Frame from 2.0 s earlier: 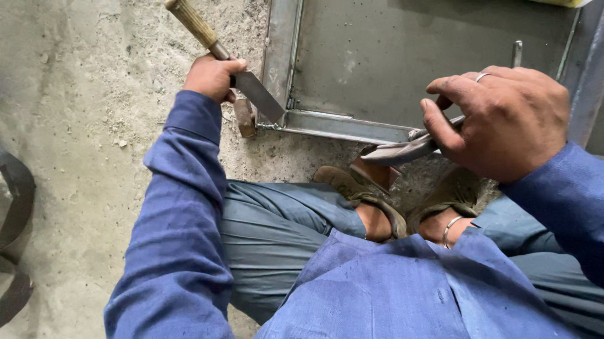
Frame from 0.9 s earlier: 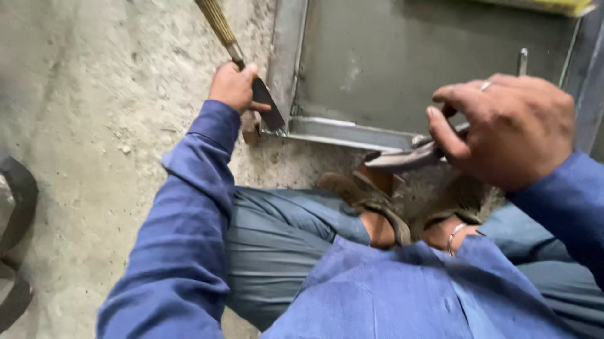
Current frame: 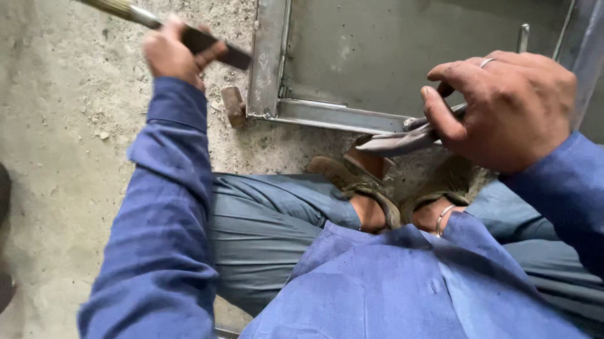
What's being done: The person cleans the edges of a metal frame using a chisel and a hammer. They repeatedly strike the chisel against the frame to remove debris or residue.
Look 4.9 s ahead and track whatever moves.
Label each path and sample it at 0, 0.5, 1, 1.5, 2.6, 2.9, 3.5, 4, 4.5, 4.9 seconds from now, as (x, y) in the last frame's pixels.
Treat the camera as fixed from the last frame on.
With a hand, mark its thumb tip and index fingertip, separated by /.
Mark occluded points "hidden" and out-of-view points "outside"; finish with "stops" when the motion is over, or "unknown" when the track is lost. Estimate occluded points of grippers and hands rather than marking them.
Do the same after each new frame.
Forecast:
flat chisel with wooden handle: (162, 26) (227, 36) (199, 24) (222, 40) (209, 26) (209, 28) (242, 37) (221, 46) (239, 59) (190, 58)
left hand: (252, 42)/(238, 29) (243, 29)/(243, 36) (229, 25)/(237, 29) (232, 24)/(242, 39) (230, 24)/(241, 36) (266, 38)/(246, 35) (260, 39)/(266, 59) (243, 40)/(242, 64) (255, 47)/(251, 64) (210, 38)/(222, 58)
right hand: (424, 88)/(438, 80) (424, 89)/(436, 80) (427, 91)/(439, 80) (426, 90)/(437, 80) (430, 92)/(441, 78) (431, 90)/(442, 80) (425, 93)/(436, 84) (423, 96)/(431, 86) stops

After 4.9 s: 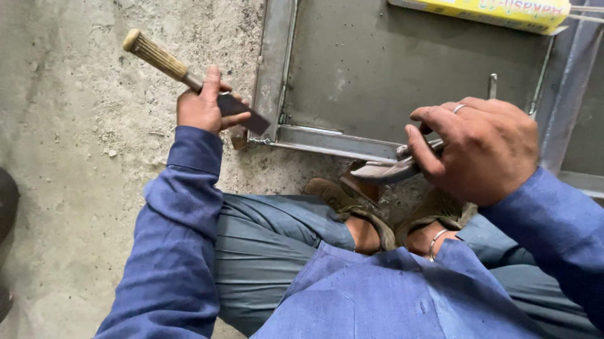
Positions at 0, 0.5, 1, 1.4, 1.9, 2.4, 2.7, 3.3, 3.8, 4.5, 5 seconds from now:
flat chisel with wooden handle: (198, 86) (238, 74) (215, 65) (257, 42) (262, 100) (241, 103) (217, 188) (271, 178) (268, 185) (270, 178) (275, 167)
left hand: (218, 69)/(228, 86) (249, 75)/(249, 77) (244, 69)/(242, 74) (270, 63)/(264, 50) (265, 106)/(259, 98) (252, 105)/(241, 105) (241, 184)/(227, 177) (260, 247)/(256, 220) (270, 207)/(271, 198) (265, 184)/(267, 177) (269, 182)/(269, 173)
right hand: (409, 127)/(417, 119) (408, 124)/(419, 116) (403, 126)/(414, 119) (383, 134)/(405, 145) (365, 147)/(384, 149) (364, 144)/(380, 141) (304, 196)/(323, 171) (261, 211)/(277, 176) (265, 193)/(256, 179) (263, 170)/(259, 153) (263, 183)/(258, 175)

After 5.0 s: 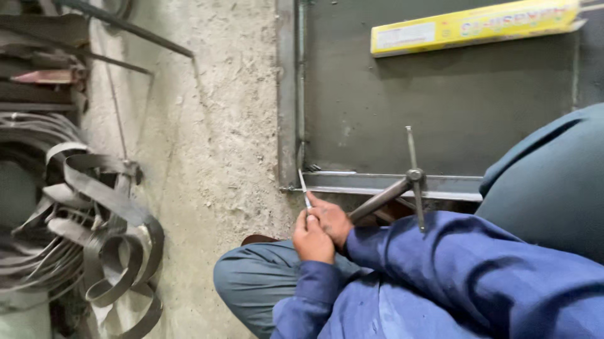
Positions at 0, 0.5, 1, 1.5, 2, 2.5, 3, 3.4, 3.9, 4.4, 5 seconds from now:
flat chisel with wooden handle: (309, 205) (301, 207) (298, 207) (288, 210) (275, 192) (295, 195) (289, 192) (280, 191) (284, 195) (275, 193) (280, 189)
left hand: (307, 217)/(310, 210) (302, 218)/(303, 211) (293, 215)/(291, 208) (286, 215)/(289, 208) (268, 197)/(263, 189) (296, 208)/(278, 204) (288, 207)/(271, 205) (287, 210)/(270, 208) (286, 212)/(270, 209) (276, 209)/(261, 206) (278, 199)/(265, 196)
right hand: (293, 221)/(290, 214) (286, 216)/(282, 205) (284, 200)/(280, 188) (281, 209)/(278, 206) (318, 327)/(329, 302) (378, 318)/(369, 289) (365, 314)/(362, 291) (367, 315)/(360, 293) (364, 311)/(357, 290) (364, 310)/(359, 288) (364, 305)/(358, 285)

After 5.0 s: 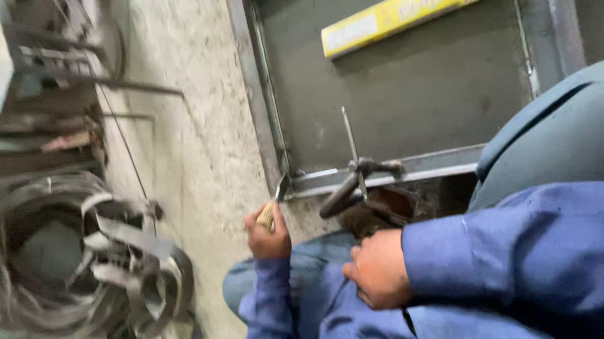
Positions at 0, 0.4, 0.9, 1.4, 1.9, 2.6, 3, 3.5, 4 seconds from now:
flat chisel with wooden handle: (277, 198) (283, 192) (284, 199) (281, 200) (292, 201) (282, 202) (280, 201) (279, 192) (281, 195)
left hand: (276, 207)/(263, 207) (280, 206)/(266, 205) (282, 214)/(267, 212) (279, 217)/(266, 215) (299, 215)/(281, 214) (290, 210)/(274, 209) (284, 212)/(268, 214) (277, 199)/(262, 202) (284, 206)/(269, 207)

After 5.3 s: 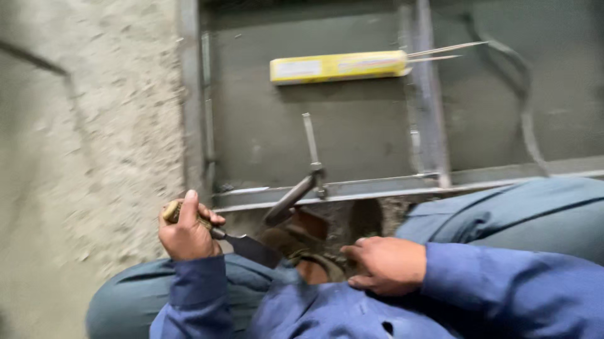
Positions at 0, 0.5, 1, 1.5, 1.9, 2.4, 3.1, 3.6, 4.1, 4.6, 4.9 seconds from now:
flat chisel with wooden handle: (220, 234) (239, 226) (427, 307) (537, 158) (499, 161) (477, 168) (476, 166) (487, 153) (485, 159) (478, 158) (474, 160)
left hand: (186, 193)/(185, 202) (214, 184)/(218, 197) outside/(432, 281) (357, 166)/(324, 139) (374, 164)/(356, 158) (386, 168)/(356, 171) (387, 166)/(359, 167) (387, 163)/(360, 165) stops
right hand: (352, 287)/(343, 252) (363, 274)/(360, 241) (417, 320)/(403, 280) (554, 157)/(561, 129) (511, 160)/(532, 139) (482, 170)/(500, 153) (492, 154)/(510, 142) (496, 141)/(514, 134) (495, 137)/(511, 130) (491, 137)/(503, 132) (489, 139)/(503, 131)

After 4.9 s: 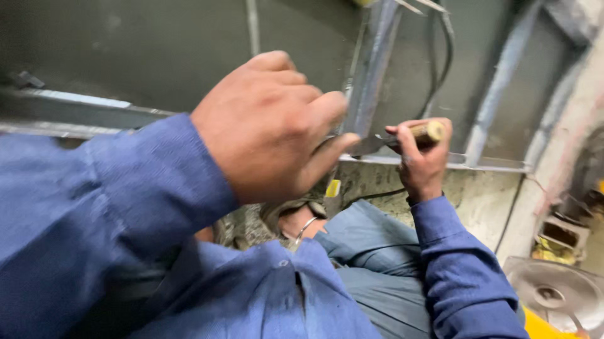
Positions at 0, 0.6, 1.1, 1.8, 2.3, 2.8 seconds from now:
flat chisel with wooden handle: (389, 141) (376, 149) (295, 163) (303, 152) (307, 147) (292, 152)
left hand: (350, 150)/(316, 133) (343, 145)/(310, 129) (295, 144)/(296, 117) (286, 136)/(290, 113) stops
right hand: (410, 126)/(423, 123) (364, 157)/(370, 134) (241, 188)/(261, 181) (251, 162)/(267, 162) (249, 157)/(265, 159) (255, 157)/(269, 154)

